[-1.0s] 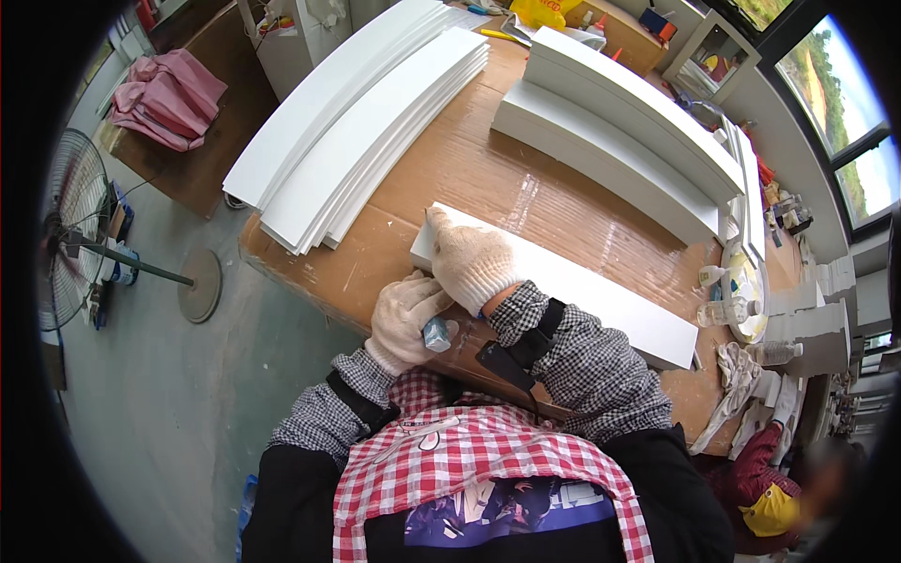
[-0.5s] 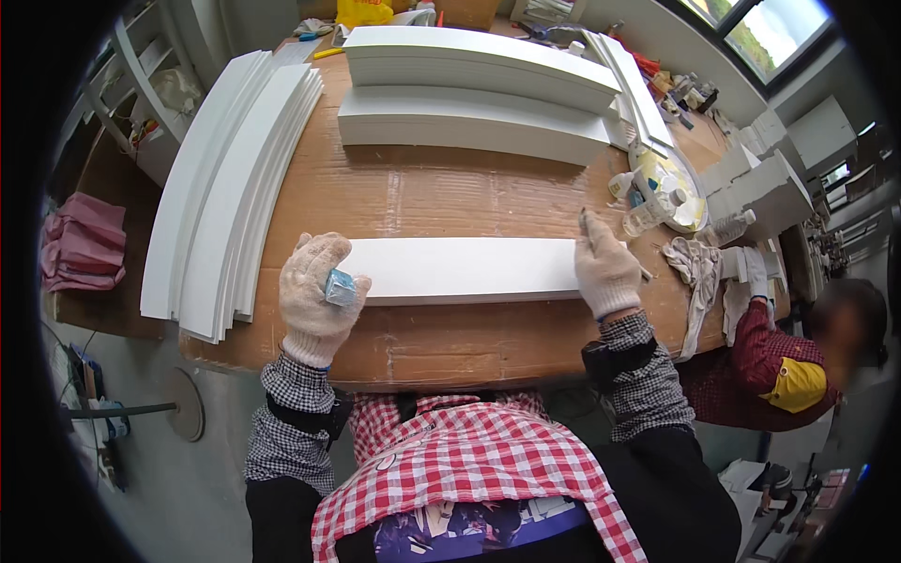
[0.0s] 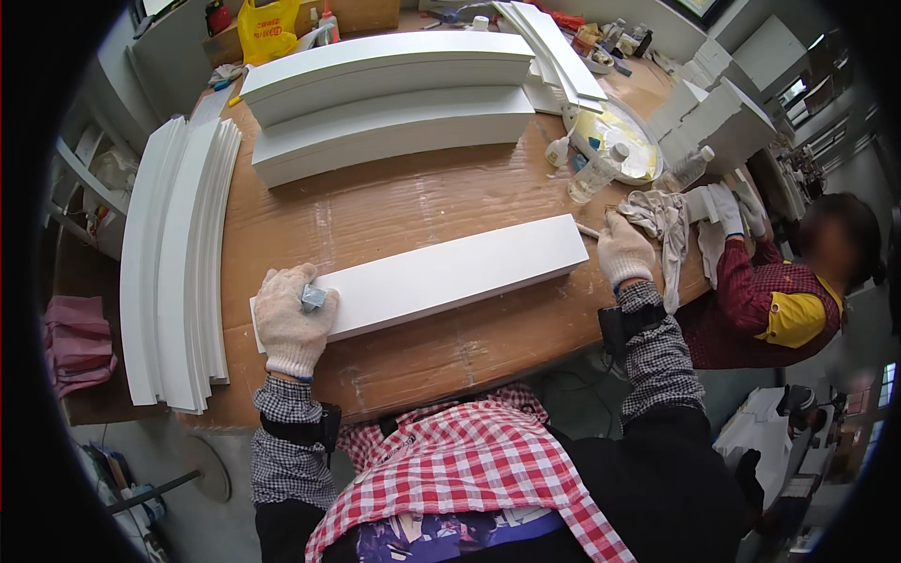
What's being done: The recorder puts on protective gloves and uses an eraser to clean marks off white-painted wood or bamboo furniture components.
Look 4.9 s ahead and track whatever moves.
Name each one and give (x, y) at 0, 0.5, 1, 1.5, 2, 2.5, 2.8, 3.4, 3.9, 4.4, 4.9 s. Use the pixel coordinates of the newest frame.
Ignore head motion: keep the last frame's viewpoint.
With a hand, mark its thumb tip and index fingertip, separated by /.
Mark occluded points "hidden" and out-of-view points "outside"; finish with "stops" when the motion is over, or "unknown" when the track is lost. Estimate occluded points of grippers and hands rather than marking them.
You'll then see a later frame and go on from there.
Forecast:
small blue glue bottle: (313, 297) (307, 298) (483, 329) (607, 249) (603, 260) (595, 257) (596, 253) (601, 257) (521, 296) (243, 359) (255, 359)
left hand: (328, 296)/(310, 275) (325, 296)/(308, 274) (507, 327)/(506, 277) (438, 306)/(427, 245) (434, 307)/(422, 250) (435, 306)/(421, 248) (436, 306)/(421, 247) (439, 307)/(422, 247) (475, 324)/(467, 279) (254, 361)/(235, 342) (262, 360)/(249, 352)
right hand: (597, 226)/(599, 213) (603, 244)/(605, 228) (514, 311)/(492, 313) (601, 252)/(608, 237) (594, 265)/(601, 249) (592, 261)/(597, 245) (593, 257)/(596, 241) (598, 260)/(603, 243) (525, 289)/(501, 281) (402, 253)/(395, 261) (411, 257)/(406, 261)

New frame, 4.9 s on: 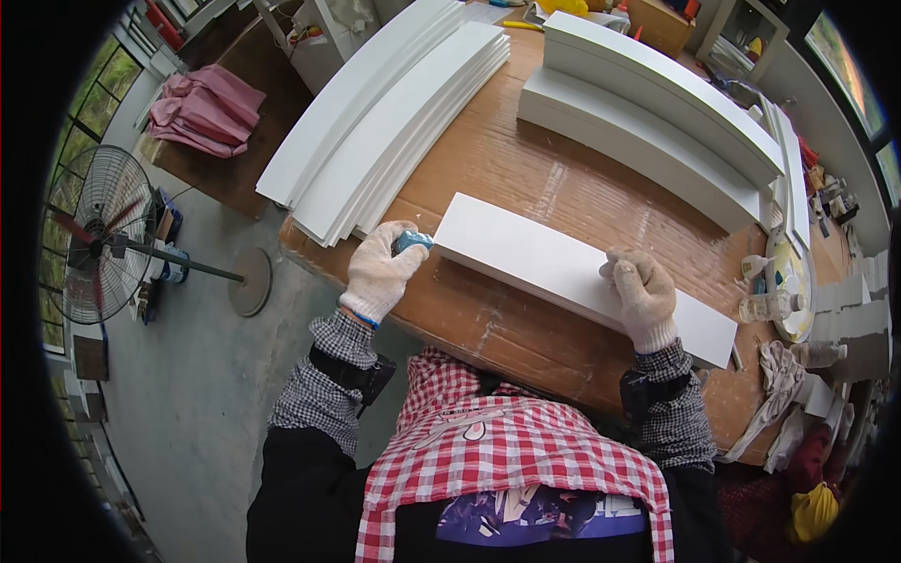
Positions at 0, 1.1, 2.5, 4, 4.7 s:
small blue glue bottle: (412, 242) (477, 245) (489, 174) (614, 383) (604, 372)
long white wooden block: (581, 276) (580, 270) (589, 294) (588, 283) (586, 280)
thin white slat: (380, 121) (380, 121) (380, 121) (380, 121) (447, 98)
left hand: (421, 248)/(410, 232) (479, 251)/(487, 229) (476, 171)/(494, 162) (572, 304)/(595, 246) (422, 163)/(387, 104)
right hand: (618, 266)/(610, 266) (597, 272)/(602, 244) (675, 332)/(711, 309) (620, 388)/(617, 366) (611, 376)/(609, 352)

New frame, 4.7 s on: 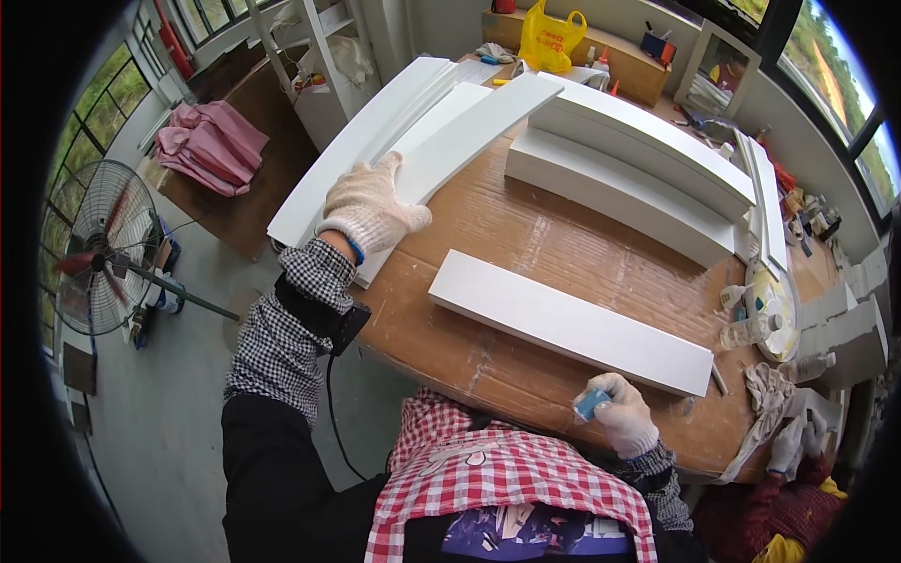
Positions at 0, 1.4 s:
small blue glue bottle: (590, 404) (347, 295)
thin white slat: (443, 155) (542, 294)
left hand: (422, 217)/(391, 161) (414, 324)/(408, 303)
right hand: (596, 407)/(594, 386) (355, 296)/(343, 289)

